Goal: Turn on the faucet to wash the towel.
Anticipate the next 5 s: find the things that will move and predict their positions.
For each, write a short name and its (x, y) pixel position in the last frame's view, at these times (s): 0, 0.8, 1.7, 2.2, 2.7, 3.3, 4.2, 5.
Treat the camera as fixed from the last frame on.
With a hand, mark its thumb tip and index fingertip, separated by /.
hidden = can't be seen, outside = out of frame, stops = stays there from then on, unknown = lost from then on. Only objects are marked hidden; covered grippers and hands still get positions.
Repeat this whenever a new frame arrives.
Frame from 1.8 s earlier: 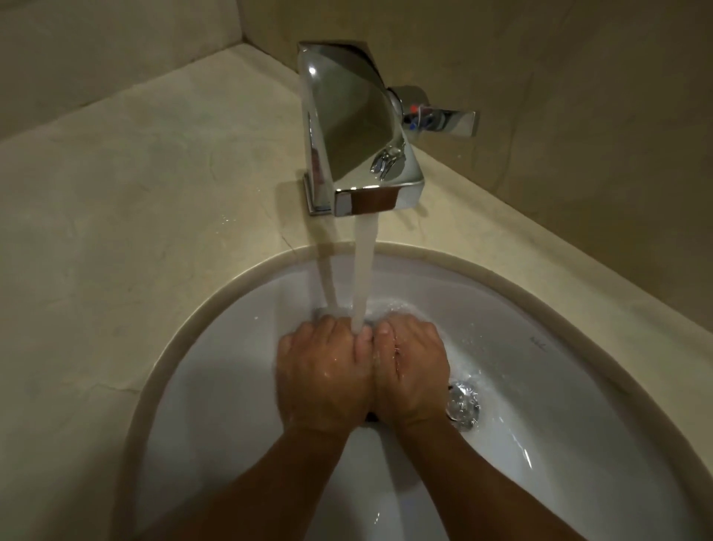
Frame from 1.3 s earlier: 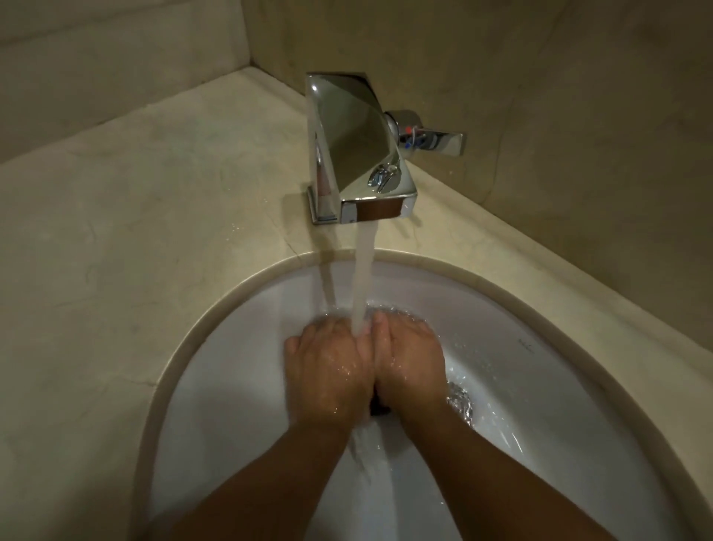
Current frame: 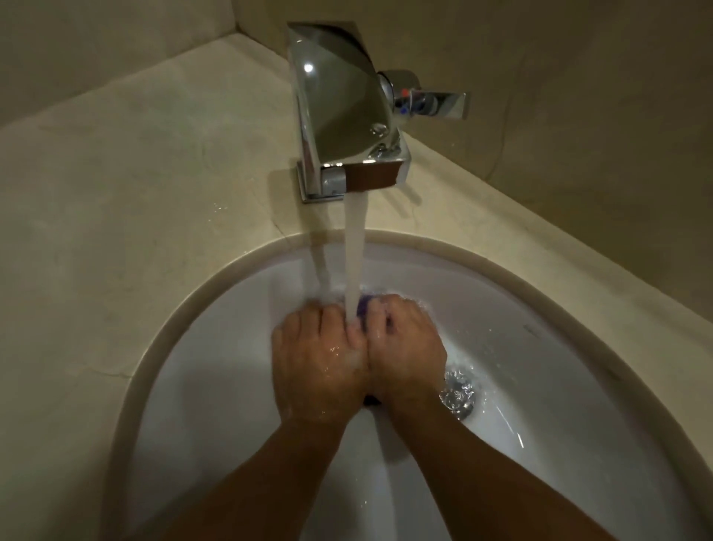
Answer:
purple towel: (367, 344) (355, 314) (361, 362) (365, 304) (366, 344) (375, 366) (367, 342) (373, 348)
left hand: (339, 315)/(333, 320) (334, 284)/(335, 285) (349, 303)/(337, 317) (338, 281)/(332, 286) (355, 322)/(350, 327) (360, 305)/(348, 323) (360, 321)/(346, 319) (367, 303)/(349, 316)
right hand: (373, 308)/(361, 313) (369, 277)/(369, 288) (366, 286)/(358, 310) (398, 259)/(384, 283) (385, 315)/(374, 298) (382, 290)/(376, 318) (380, 314)/(363, 313) (390, 292)/(376, 311)

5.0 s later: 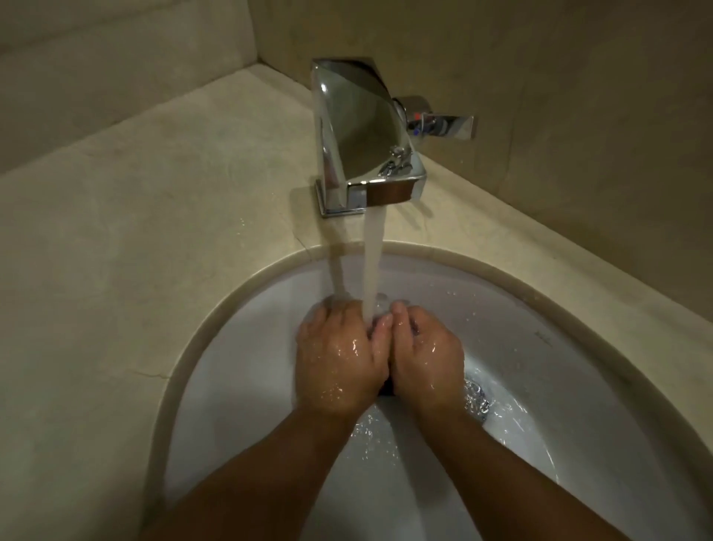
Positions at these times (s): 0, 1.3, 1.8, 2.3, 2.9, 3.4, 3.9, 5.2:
purple towel: (387, 357) (382, 366) (373, 352) (377, 348) (387, 361) (380, 364) (382, 367) (380, 378)
left hand: (381, 313)/(363, 325) (378, 306)/(363, 322) (361, 314)/(346, 329) (357, 321)/(342, 332) (369, 310)/(368, 328) (361, 333)/(359, 334) (369, 322)/(356, 341) (359, 326)/(354, 347)
right hand: (403, 301)/(389, 320) (394, 303)/(381, 320) (399, 315)/(386, 329) (386, 316)/(375, 331) (396, 305)/(383, 321) (395, 333)/(388, 320) (386, 324)/(381, 343) (393, 323)/(385, 347)

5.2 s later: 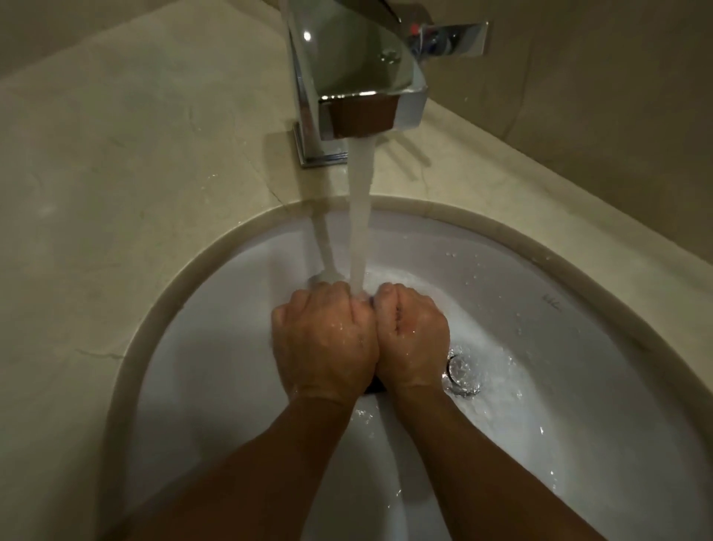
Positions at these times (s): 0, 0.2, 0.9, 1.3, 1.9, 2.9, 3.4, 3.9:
purple towel: (375, 346) (378, 341) (374, 347) (379, 357) (384, 317) (371, 345) (368, 328) (374, 320)
left hand: (352, 291)/(347, 315) (369, 277)/(357, 301) (355, 310)/(358, 321) (354, 302)/(352, 329) (363, 232)/(361, 262) (367, 280)/(346, 304) (356, 258)/(343, 270) (361, 296)/(352, 288)
right hand: (388, 288)/(380, 313) (390, 277)/(390, 315) (391, 314)/(381, 297) (393, 296)/(378, 320) (417, 234)/(394, 269) (374, 284)/(374, 306) (377, 252)/(368, 271) (377, 293)/(371, 280)

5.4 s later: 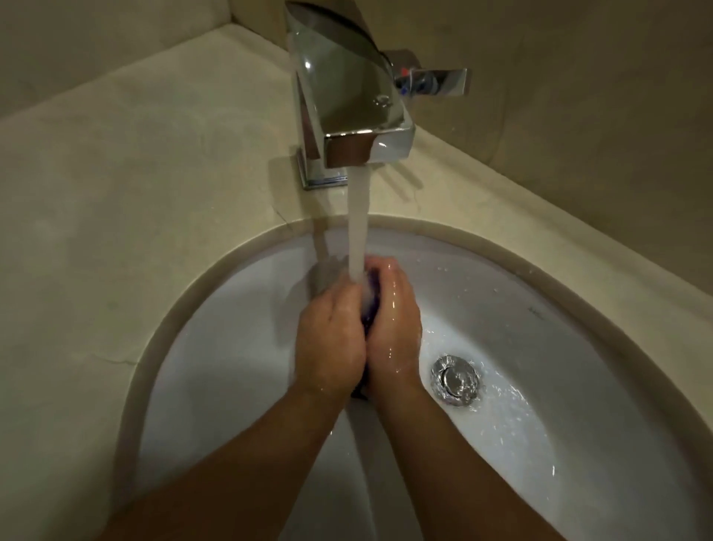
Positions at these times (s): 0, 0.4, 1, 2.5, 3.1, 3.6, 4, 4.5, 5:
purple towel: (367, 323) (358, 307) (352, 305) (371, 331) (367, 333) (366, 331) (350, 324) (347, 324) (359, 334)
left hand: (358, 284)/(380, 304) (329, 245)/(355, 257) (289, 216)/(352, 251) (315, 288)/(360, 305) (348, 269)/(358, 288) (331, 262)/(343, 286) (293, 262)/(323, 269) (334, 261)/(352, 263) (344, 269)/(346, 293)

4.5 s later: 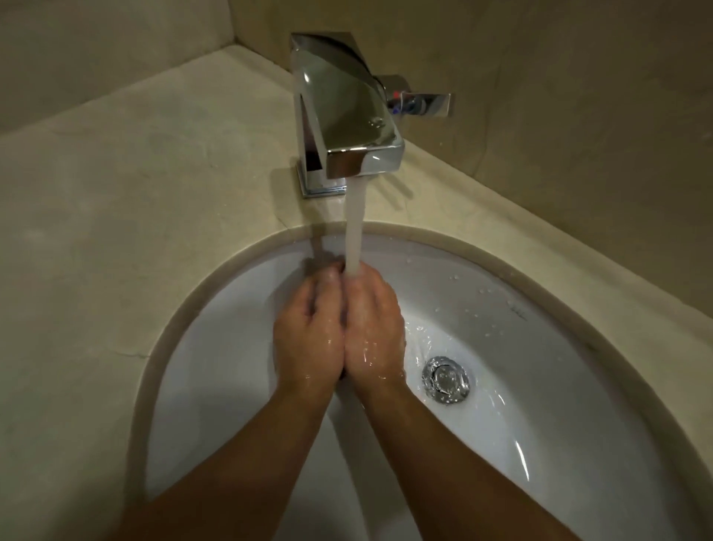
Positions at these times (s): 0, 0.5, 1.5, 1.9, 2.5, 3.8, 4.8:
purple towel: (343, 323) (354, 334) (345, 322) (343, 326) (357, 314) (363, 348) (341, 317)
left hand: (331, 264)/(348, 267) (340, 273)/(342, 295) (330, 274)/(330, 264) (336, 282)/(332, 282) (344, 260)/(352, 279) (345, 290)/(351, 309) (346, 275)/(338, 283)
right hand: (349, 265)/(332, 266) (367, 276)/(350, 287) (368, 279)/(352, 256) (357, 271)/(343, 275) (369, 261)/(356, 271) (372, 286)/(358, 306) (366, 275)/(345, 278)

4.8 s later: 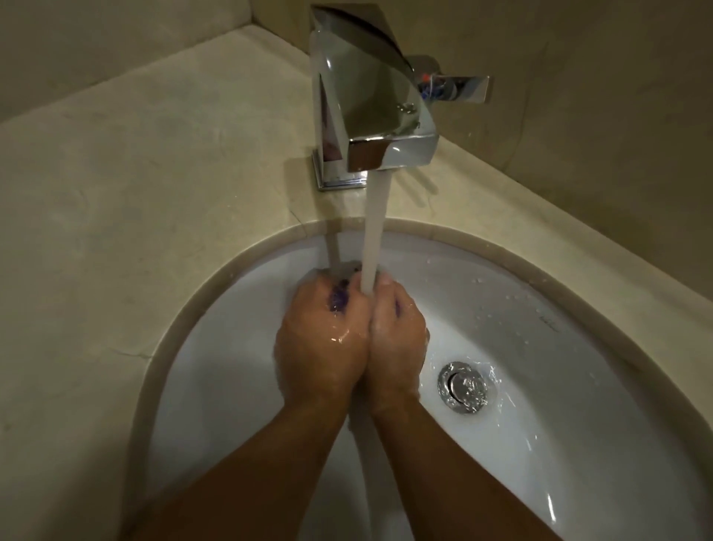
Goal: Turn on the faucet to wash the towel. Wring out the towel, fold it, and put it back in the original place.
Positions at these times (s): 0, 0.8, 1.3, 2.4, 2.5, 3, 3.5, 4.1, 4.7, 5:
purple towel: (354, 318) (366, 322) (368, 368) (366, 353) stops
chrome faucet lever: (457, 88) (457, 88) (457, 88) (457, 88) (457, 88) (457, 88) (457, 88) (453, 42) outside outside
left hand: (361, 274)/(352, 281) (353, 279)/(352, 297) (362, 318)/(368, 305) unknown
right hand: (383, 273)/(360, 275) (379, 271)/(356, 291) (372, 310)/(354, 321) unknown

